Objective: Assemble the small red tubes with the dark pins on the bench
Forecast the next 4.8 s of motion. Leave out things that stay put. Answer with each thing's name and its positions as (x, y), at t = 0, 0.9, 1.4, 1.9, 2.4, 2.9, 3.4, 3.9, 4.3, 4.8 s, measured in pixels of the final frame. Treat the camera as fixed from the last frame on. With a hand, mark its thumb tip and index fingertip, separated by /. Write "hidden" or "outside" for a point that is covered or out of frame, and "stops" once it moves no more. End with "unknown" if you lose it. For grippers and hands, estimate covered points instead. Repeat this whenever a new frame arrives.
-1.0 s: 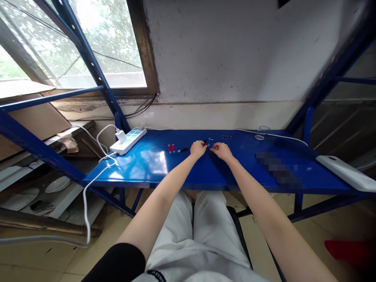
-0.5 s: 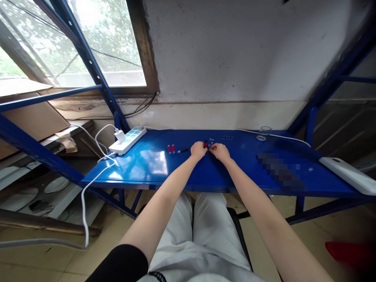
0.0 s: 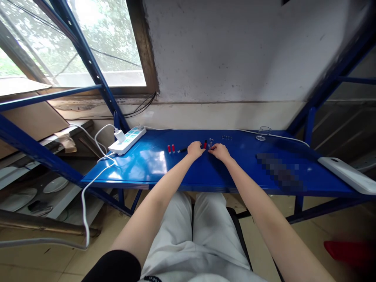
black tube: (183, 150) (186, 142) (186, 135) (193, 138) (194, 140) (193, 142) (194, 142) (193, 141) (196, 140) (197, 138)
small grey pin: (179, 152) (188, 143) (194, 136) hidden hidden hidden hidden hidden hidden hidden
left hand: (204, 148)/(201, 146) (186, 147)/(188, 143) (188, 138)/(184, 134) (192, 139)/(189, 137) (191, 142)/(190, 144) (191, 142)/(189, 143) (190, 139)/(187, 148) (189, 136)/(184, 148) (192, 139)/(191, 143) (192, 134)/(190, 145)
right hand: (209, 151)/(212, 150) (200, 149)/(202, 154) (197, 137)/(193, 148) (200, 136)/(202, 145) (200, 138)/(202, 147) (199, 139)/(201, 150) (201, 138)/(203, 149) (200, 139)/(203, 150) (202, 137)/(205, 147) (204, 134)/(207, 145)

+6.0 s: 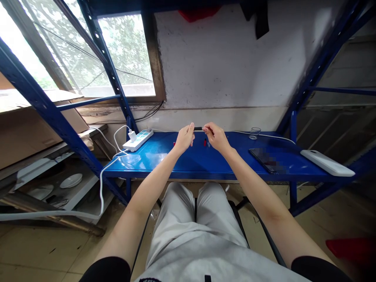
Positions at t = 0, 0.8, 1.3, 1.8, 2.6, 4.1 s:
black tube: (198, 128) (198, 128) (196, 129) (193, 126) (192, 135) (205, 146)
small grey pin: hidden hidden (201, 130) (199, 131) (209, 133) (209, 147)
left hand: (194, 123)/(192, 135) (195, 122)/(194, 134) (194, 123)/(195, 134) (197, 127)/(197, 130) (197, 137)/(194, 139) (207, 147)/(204, 147)
right hand: (205, 129)/(204, 132) (204, 128)/(204, 130) (202, 130)/(200, 132) (200, 132)/(202, 134) (208, 133)/(208, 134) (209, 148)/(211, 149)

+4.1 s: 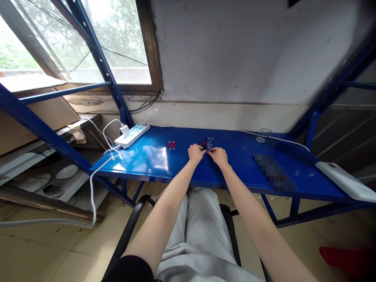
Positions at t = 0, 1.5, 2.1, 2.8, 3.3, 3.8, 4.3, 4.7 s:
small red tube: (174, 145) hidden (195, 134) (192, 130) (192, 133) (188, 131) (190, 143) (202, 151)
small grey pin: (175, 149) hidden hidden hidden (199, 134) (196, 134) (209, 139) (210, 150)
left hand: (206, 150)/(203, 149) (172, 148)/(175, 144) (190, 133)/(191, 133) (188, 130)/(187, 131) (189, 128)/(186, 137) (193, 135)/(193, 132) (194, 145)/(191, 144) (206, 152)/(204, 153)
right hand: (209, 151)/(210, 151) (195, 156)/(194, 159) (202, 138)/(198, 148) (199, 130)/(198, 140) (199, 137)/(198, 136) (195, 140)/(196, 135) (208, 147)/(209, 147) (210, 154)/(211, 154)

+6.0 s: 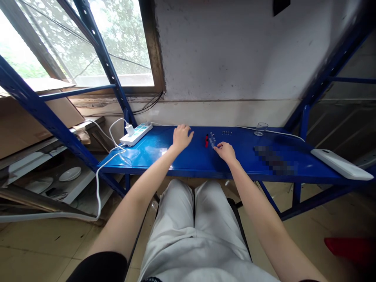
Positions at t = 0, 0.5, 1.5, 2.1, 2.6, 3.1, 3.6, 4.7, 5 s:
small red tube: hidden hidden (195, 135) (193, 134) (192, 128) (208, 142) (209, 147) (205, 147) (199, 139)
small grey pin: hidden hidden (201, 137) (199, 136) (204, 133) (214, 145) (213, 148) (213, 149) (211, 146)
left hand: (194, 133)/(191, 132) (177, 140)/(176, 139) (192, 131)/(193, 133) (190, 129)/(190, 132) (194, 127)/(193, 128) (212, 144)/(209, 145) (210, 149)/(209, 151) (204, 146)/(205, 145) (197, 139)/(196, 138)
right hand: (214, 147)/(216, 147) (203, 143)/(203, 145) (201, 132)/(202, 142) (199, 137)/(199, 137) (205, 138)/(206, 138) (215, 148)/(216, 149) (214, 150)/(215, 151) (214, 150)/(215, 151) (212, 146)/(212, 149)

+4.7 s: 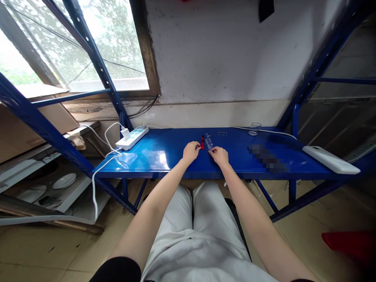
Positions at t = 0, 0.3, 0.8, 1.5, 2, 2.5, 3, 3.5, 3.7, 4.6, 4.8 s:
small red tube: (201, 148) (195, 140) (189, 138) (186, 140) (186, 139) (188, 144) (186, 139) (186, 140) (180, 140) (176, 142) (176, 141)
small grey pin: (210, 150) (207, 147) (195, 142) (192, 144) (191, 144) (191, 143) (191, 142) (191, 144) hidden hidden hidden
left hand: (200, 147)/(201, 146) (193, 140)/(192, 140) (187, 138)/(187, 137) (189, 142)/(187, 137) (187, 143)/(187, 136) (189, 145)/(190, 141) (190, 142)/(188, 141) (190, 142)/(189, 144) (183, 143)/(181, 145) (179, 145)/(175, 143) (190, 145)/(190, 140)
right hand: (210, 151)/(211, 152) (207, 147)/(208, 149) (196, 145)/(197, 147) (194, 147)/(195, 149) (193, 148)/(195, 150) (191, 146)/(192, 148) (190, 143)/(191, 145) (191, 144)/(191, 144) (195, 141)/(194, 140) (218, 141)/(218, 138) (216, 144)/(216, 142)

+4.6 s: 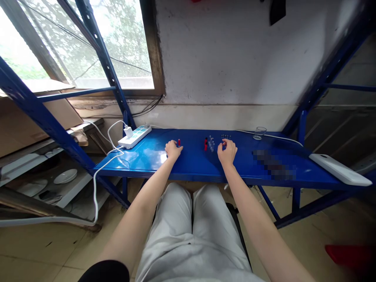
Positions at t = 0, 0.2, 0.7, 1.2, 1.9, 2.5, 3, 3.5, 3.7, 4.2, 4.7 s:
small red tube: (206, 148) (206, 148) (206, 147) (203, 147) (205, 147) (207, 149) (206, 150) (204, 149) (202, 138) (186, 141) hidden
small grey pin: (212, 148) (212, 148) (213, 149) (211, 149) (210, 149) (210, 150) (209, 151) (208, 151) (205, 142) hidden hidden
left hand: (182, 146)/(178, 144) (193, 146)/(193, 142) (203, 149)/(207, 145) (201, 147)/(202, 146) (202, 148)/(203, 147) (206, 151)/(208, 145) (205, 150)/(207, 149) (205, 148)/(206, 148) (199, 134)/(200, 136) (184, 139)/(186, 141) (181, 139)/(184, 141)
right hand: (222, 144)/(222, 141) (220, 147)/(219, 145) (215, 151)/(215, 152) (211, 149)/(214, 152) (211, 150)/(212, 152) (210, 150)/(210, 151) (209, 150)/(209, 151) stops

